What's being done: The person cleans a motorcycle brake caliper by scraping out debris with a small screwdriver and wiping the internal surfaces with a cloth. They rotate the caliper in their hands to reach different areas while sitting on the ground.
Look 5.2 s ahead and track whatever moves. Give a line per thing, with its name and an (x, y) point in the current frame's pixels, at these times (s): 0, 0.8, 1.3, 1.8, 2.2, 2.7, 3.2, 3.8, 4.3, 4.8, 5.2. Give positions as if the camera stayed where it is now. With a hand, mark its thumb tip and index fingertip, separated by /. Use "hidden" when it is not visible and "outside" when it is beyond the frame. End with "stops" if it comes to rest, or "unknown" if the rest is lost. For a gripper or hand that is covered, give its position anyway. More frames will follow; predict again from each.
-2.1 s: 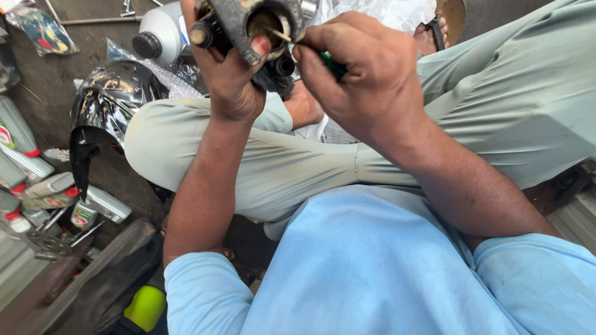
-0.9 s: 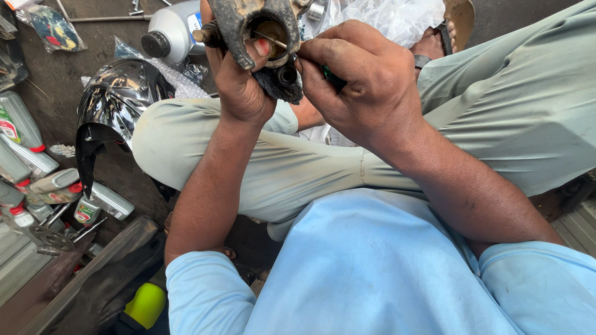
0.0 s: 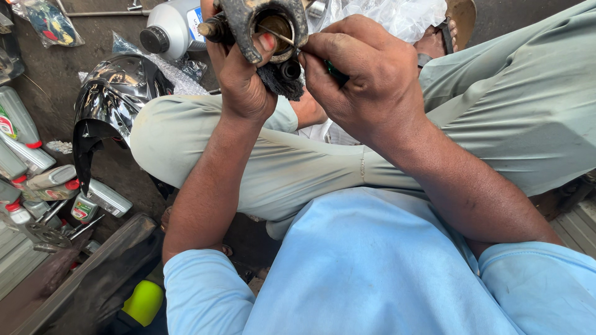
metal brake caliper: (259, 20) (243, 19) (248, 23) (262, 37) (258, 41) (249, 33) (249, 14) (233, 10) (229, 10) (233, 7) (225, 4)
small green-handled screwdriver: (315, 56) (313, 45) (300, 67) (289, 57) (311, 76) (290, 59) (280, 50) (282, 62) (283, 54) (285, 80) (279, 78)
dark cleaning rag: (281, 84) (273, 80) (277, 82) (274, 85) (266, 93) (260, 101) (266, 95) (264, 96) (254, 103) hidden hidden
left hand: (268, 41)/(244, 6) (246, 33)/(218, 5) (240, 26)/(233, 13) (259, 24)/(259, 34) (257, 30)/(239, 41) (246, 28)/(239, 40) (243, 15)/(214, 2) (234, 19)/(200, 16) (241, 23)/(187, 12) (249, 24)/(177, 13) (245, 26)/(176, 11)
right hand: (311, 60)/(312, 52) (308, 50)/(305, 38) (301, 60)/(289, 32) (309, 61)/(280, 47) (309, 73)/(306, 71) (290, 60)/(263, 19) (283, 62)/(248, 14) (275, 62)/(248, 24) (280, 58)/(272, 52) (299, 68)/(252, 55) (288, 77)/(244, 46)

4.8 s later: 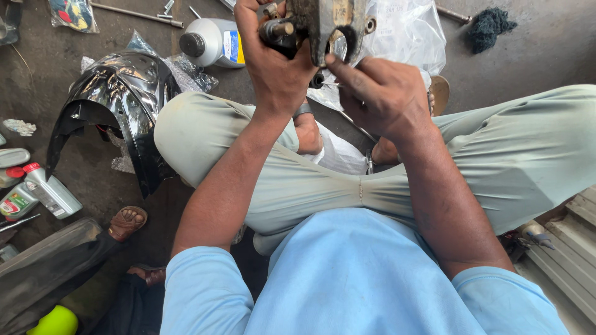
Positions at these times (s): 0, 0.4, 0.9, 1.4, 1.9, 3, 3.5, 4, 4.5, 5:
metal brake caliper: (321, 22) (316, 19) (313, 21) (323, 27) (325, 29) (340, 37) (334, 31) (332, 32) (337, 34) (338, 35)
small green-handled screwdriver: (339, 87) (331, 86) (330, 92) (335, 88) (346, 98) (334, 95) (339, 97) (335, 97) (340, 99) (337, 93)
left hand: (327, 38)/(278, 13) (323, 39)/(276, 12) (319, 35)/(271, 15) (322, 34)/(277, 11) (318, 39)/(277, 8) (332, 47)/(299, 14) (319, 38)/(288, 11) (315, 40)/(291, 14) (318, 42)/(291, 19) (319, 42)/(293, 20)
right hand: (346, 83)/(328, 58) (332, 90)/(320, 51) (334, 89)/(316, 61) (328, 99)/(330, 62) (338, 97)/(337, 65) (326, 99)/(340, 87) (328, 96)/(330, 62) (313, 110)/(317, 59) (323, 99)/(327, 65) (327, 94)/(332, 71)

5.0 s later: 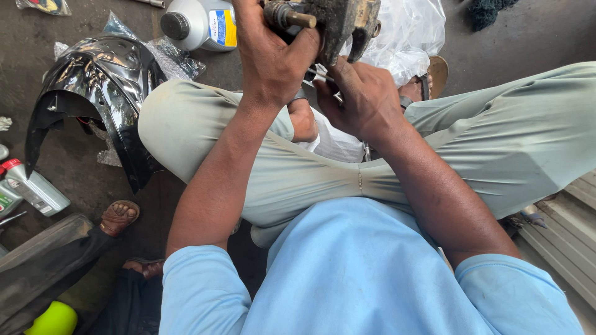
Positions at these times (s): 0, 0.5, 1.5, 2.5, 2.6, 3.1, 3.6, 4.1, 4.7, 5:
metal brake caliper: (331, 19) (330, 19) (317, 24) (331, 30) (336, 31) (335, 29) (333, 29) (331, 24) (320, 23) (323, 24)
small green-handled screwdriver: (331, 83) (319, 107) (334, 89) (331, 80) (333, 79) (332, 84) (330, 95) (332, 95) (328, 93) (327, 86)
dark cleaning rag: hidden hidden (295, 84) (303, 93) stops
left hand: (310, 27)/(281, 2) (308, 23)/(284, 4) (299, 17)/(284, 1) (317, 43)/(308, 16) (314, 44)/(305, 13) (308, 39)/(303, 11) (311, 38)/(303, 10) (311, 39)/(302, 9) (299, 37)/(289, 10) (305, 35)/(290, 9)
right hand: (320, 84)/(324, 59) (297, 116)/(311, 60) (314, 99)/(316, 39) (323, 98)/(327, 53) (325, 102)/(334, 50) (327, 99)/(335, 42) (322, 106)/(333, 45) (325, 103)/(335, 38) (326, 91)/(332, 42) (330, 84)/(337, 71)

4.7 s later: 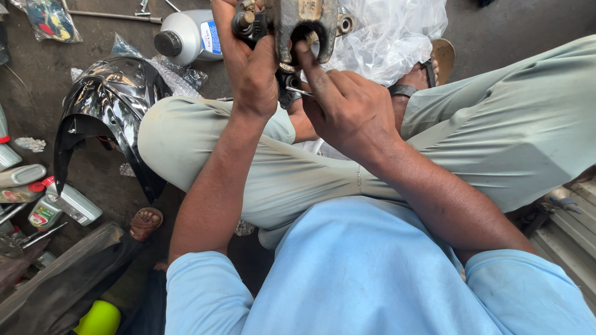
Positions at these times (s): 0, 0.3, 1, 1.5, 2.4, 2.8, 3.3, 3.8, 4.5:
metal brake caliper: (294, 22) (296, 24) (296, 23) (310, 34) (313, 36) (312, 28) (314, 28) (312, 35) (305, 31)
small green-handled screwdriver: (309, 94) (310, 86) (307, 93) (313, 92) (316, 89) (333, 100) (332, 96) (327, 99) (321, 100)
dark cleaning rag: (285, 95) (287, 97) (283, 98) (285, 100) (285, 101) (287, 96) (288, 81) (289, 81) (283, 84)
left hand: (275, 39)/(260, 14) (279, 37)/(259, 13) (271, 28)/(265, 18) (287, 37)/(291, 21) (277, 29)/(288, 24) (280, 31)/(283, 20) (286, 34)/(286, 20) (283, 40)/(279, 13) (279, 41)/(283, 14)
right hand: (310, 91)/(304, 43) (313, 83)/(318, 71) (310, 90)/(299, 43) (315, 95)/(312, 57) (311, 99)/(299, 61) (305, 111)/(296, 58) (299, 94)/(306, 101) (302, 97)/(301, 76) (292, 112)/(298, 47)

